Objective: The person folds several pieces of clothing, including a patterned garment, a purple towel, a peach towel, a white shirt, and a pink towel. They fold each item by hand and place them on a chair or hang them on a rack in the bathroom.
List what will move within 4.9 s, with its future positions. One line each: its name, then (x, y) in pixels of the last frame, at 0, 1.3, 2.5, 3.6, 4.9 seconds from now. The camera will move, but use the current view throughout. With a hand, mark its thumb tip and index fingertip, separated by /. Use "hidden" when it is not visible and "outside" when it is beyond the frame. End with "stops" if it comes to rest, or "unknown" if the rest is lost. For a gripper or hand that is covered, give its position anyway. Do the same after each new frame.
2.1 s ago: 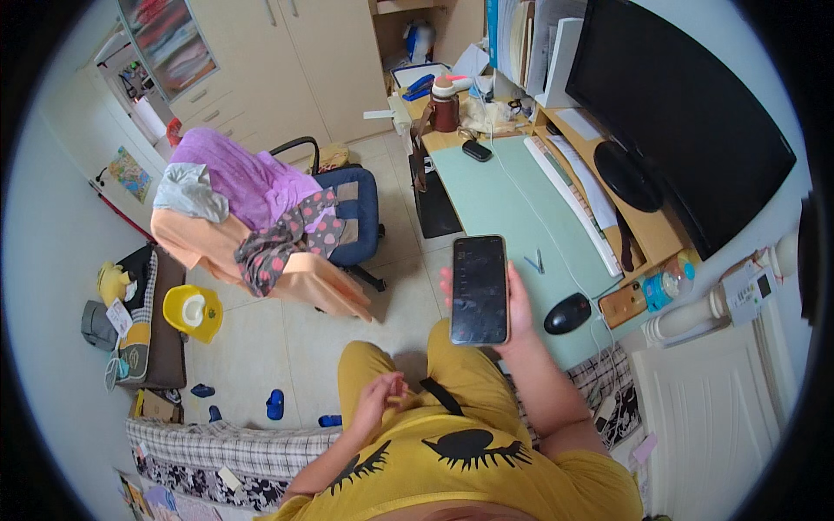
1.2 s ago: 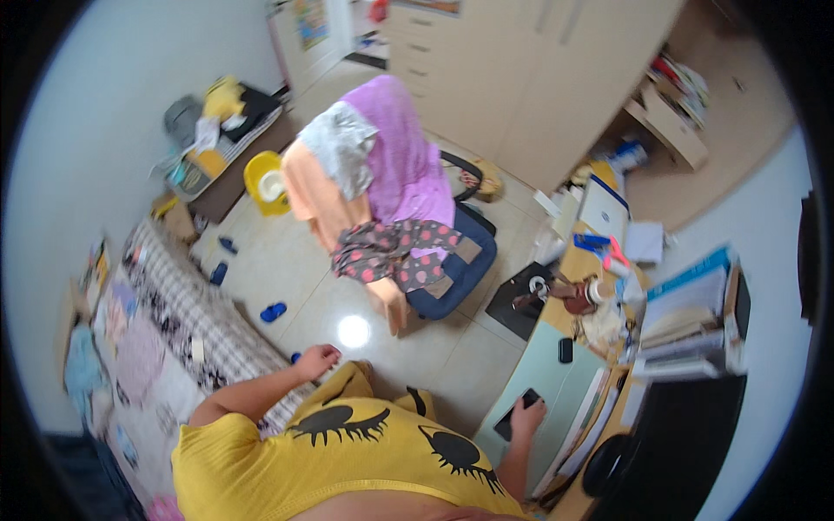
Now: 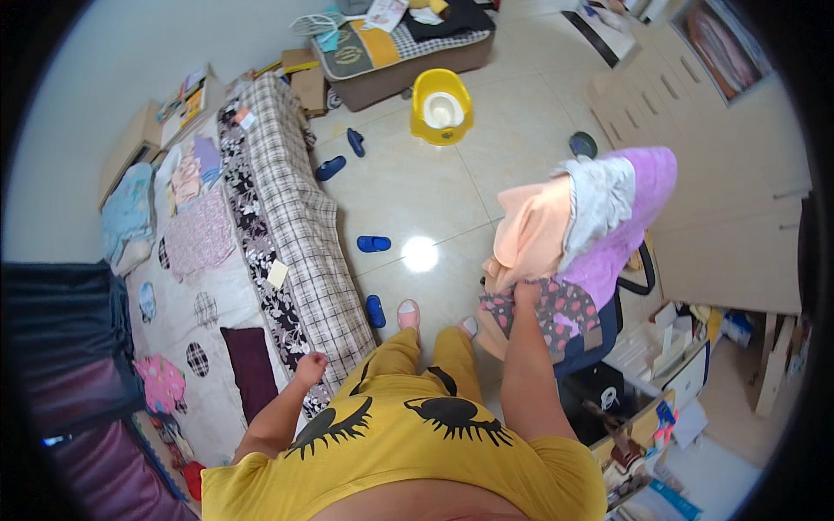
gray garment with pink dots: (545, 314) (434, 244) (397, 297) (385, 314) (361, 322)
small white garment: (597, 202) (597, 202) (478, 290) (421, 244) (402, 284)
left hand: (325, 359)/(323, 361) (330, 223)/(344, 167) (419, 320)/(425, 240) (421, 288)/(425, 264) (376, 278)/(396, 272)
right hand: (522, 279)/(531, 278) (465, 171)/(443, 164) (585, 213)/(558, 193) (424, 245)/(441, 261) (416, 284)/(415, 262)

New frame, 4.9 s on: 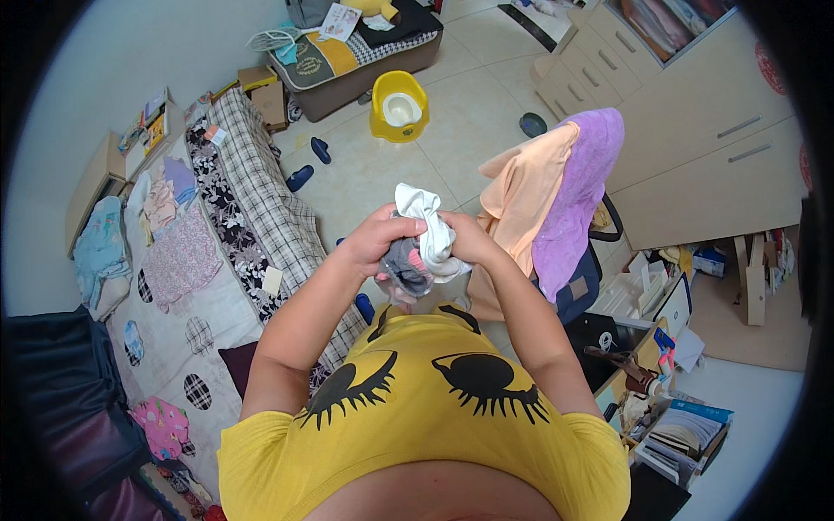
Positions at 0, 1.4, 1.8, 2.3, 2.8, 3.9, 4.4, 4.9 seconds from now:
gray garment with pink dots: (404, 267) (367, 265) (391, 260) (338, 251) (338, 246) (306, 290) (324, 287) (342, 285)
small white garment: (430, 232) (449, 233) (416, 220) (428, 241) (447, 232) (408, 189) (430, 257) (423, 255)
left hand: (419, 218)/(432, 214) (369, 224)/(373, 221) (392, 220)/(402, 213) (343, 220)/(344, 217) (422, 267)/(428, 246) (371, 282)/(369, 273) (386, 281)/(382, 271) (412, 295)/(411, 286)
right hand: (432, 240)/(427, 222) (524, 199)/(498, 198) (457, 246)/(464, 222) (481, 215)/(468, 213) (457, 248)/(440, 219) (439, 174)/(428, 151) (472, 238)/(460, 230) (420, 294)/(416, 290)

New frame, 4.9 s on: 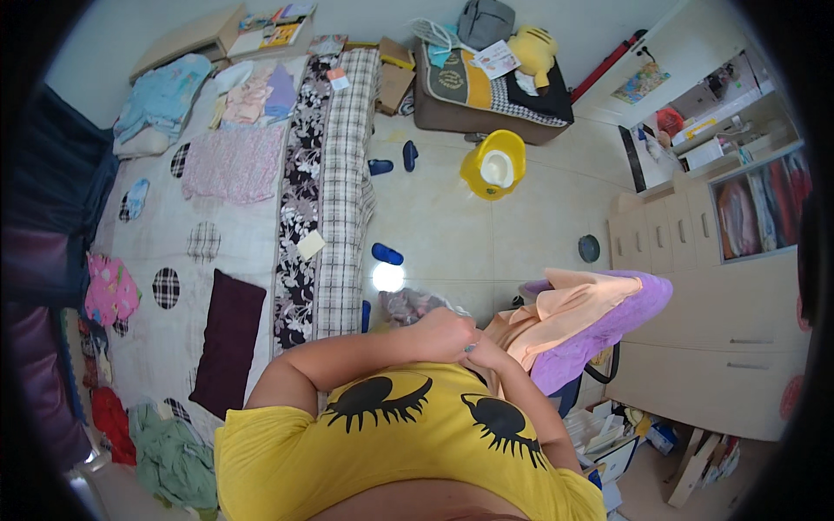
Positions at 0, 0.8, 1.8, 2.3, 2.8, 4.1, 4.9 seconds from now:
gray garment with pink dots: (407, 306) (385, 356) (519, 360) (539, 417) (539, 477) (440, 431) (461, 425)
small white garment: (472, 319) (461, 313) (534, 397) (518, 445) (528, 487) (447, 450) (484, 438)
left hand: (462, 351)/(465, 342) (451, 368)/(447, 360) (528, 370)/(524, 368) (539, 428)/(537, 425) (533, 486)/(532, 481) (498, 365)/(515, 374) (493, 326)/(495, 333)
right hand: (453, 348)/(452, 342) (468, 335)/(466, 332) (516, 413)/(511, 392) (501, 450)/(490, 440) (510, 488)/(534, 485) (428, 438)/(432, 439) (449, 433)/(453, 433)

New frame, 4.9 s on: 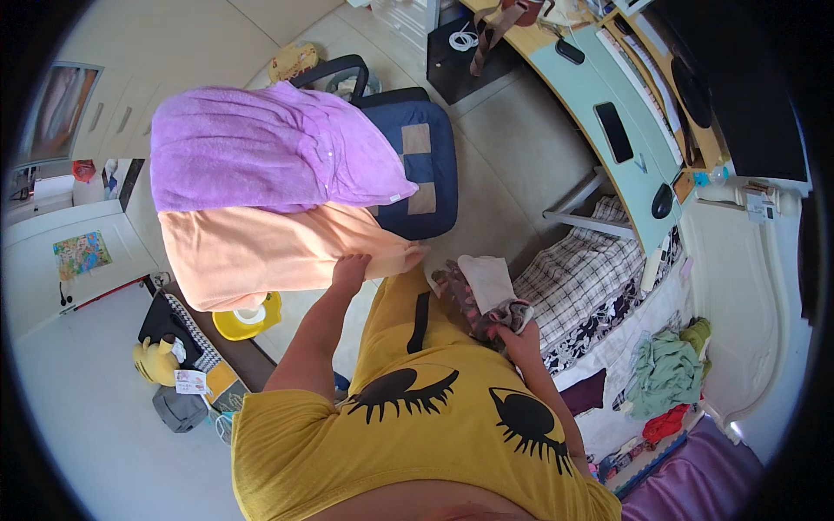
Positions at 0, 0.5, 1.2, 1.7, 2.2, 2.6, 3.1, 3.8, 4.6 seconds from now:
gray garment with pink dots: (485, 313) (529, 306) (592, 324) hidden hidden hidden hidden hidden hidden
small white garment: (487, 280) (553, 285) hidden hidden (531, 399) (531, 399) hidden hidden hidden
purple fleece hooded towel: (267, 150) (267, 150) (267, 150) (267, 150) (274, 142) (237, 142) (131, 177) (57, 324) (56, 363)
peach towel: (274, 251) (274, 251) (274, 251) (274, 251) (274, 251) (245, 252) (202, 309) stops
left hand: (363, 271)/(368, 259) (360, 271)/(364, 257) (403, 261)/(402, 251) (267, 276)/(255, 262) (183, 183)/(185, 169) (93, 159)/(93, 149) unknown
right hand: (500, 328)/(499, 313) (592, 329)/(594, 319) (604, 353)/(614, 351) (502, 239)/(505, 221) (352, 296)/(354, 275) (383, 275)/(386, 260) (211, 205)/(221, 175) unknown

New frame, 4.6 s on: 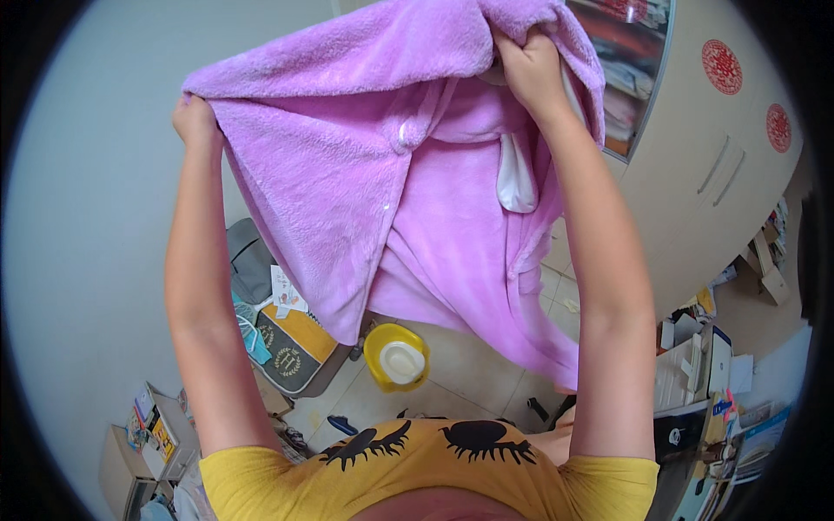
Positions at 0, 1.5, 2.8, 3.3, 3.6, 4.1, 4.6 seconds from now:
purple fleece hooded towel: (417, 176) (418, 105) (381, 80) (347, 91) (313, 97) (300, 97) (321, 100)
white door with map poster: (392, 132) (392, 132) (392, 132) (392, 132) (392, 132) (356, 58) (385, 54)
left hand: (199, 87)/(205, 83) (370, 36)/(375, 37) (366, 39)/(366, 42) (335, 59)/(337, 58) (296, 62)/(300, 54) (287, 66)/(290, 56) (307, 62)/(306, 59)
right hand: (490, 29)/(485, 13) (464, 65)/(454, 66) (396, 45)/(390, 43) (355, 57)/(351, 51) (349, 89)/(346, 89) (359, 113)/(360, 107) (390, 106)/(393, 94)

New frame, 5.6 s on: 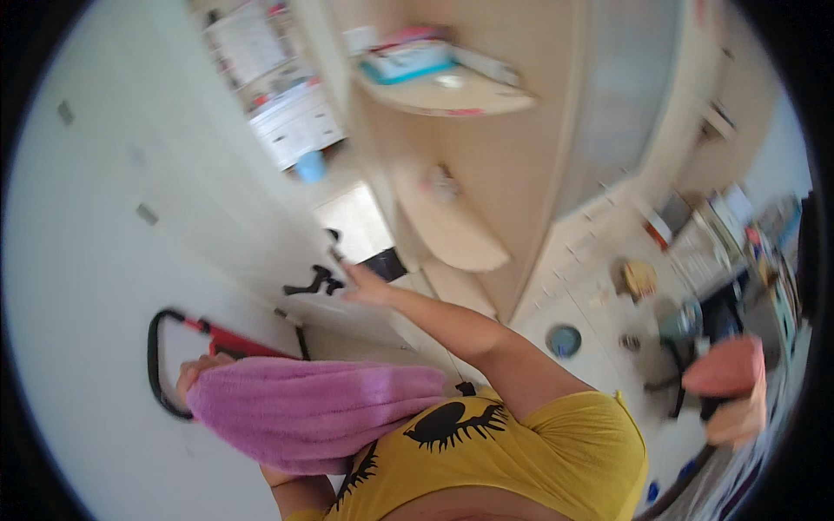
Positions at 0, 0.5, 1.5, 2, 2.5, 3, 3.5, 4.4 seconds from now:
purple fleece hooded towel: (310, 410) (391, 364) (672, 349) (752, 322) (762, 350) hidden (745, 453) (756, 432)
peach towel: (738, 419) (738, 419) (738, 419) (740, 422) hidden hidden hidden (733, 462)
left hand: (208, 384)/(207, 390) (329, 271)/(324, 281) (680, 238)/(683, 246) (766, 245)/(765, 255) (778, 294)/(774, 300) unknown
right hand: (341, 299)/(343, 270) (501, 414)/(507, 408) (723, 415)/(729, 427) (743, 431)/(741, 432) unknown

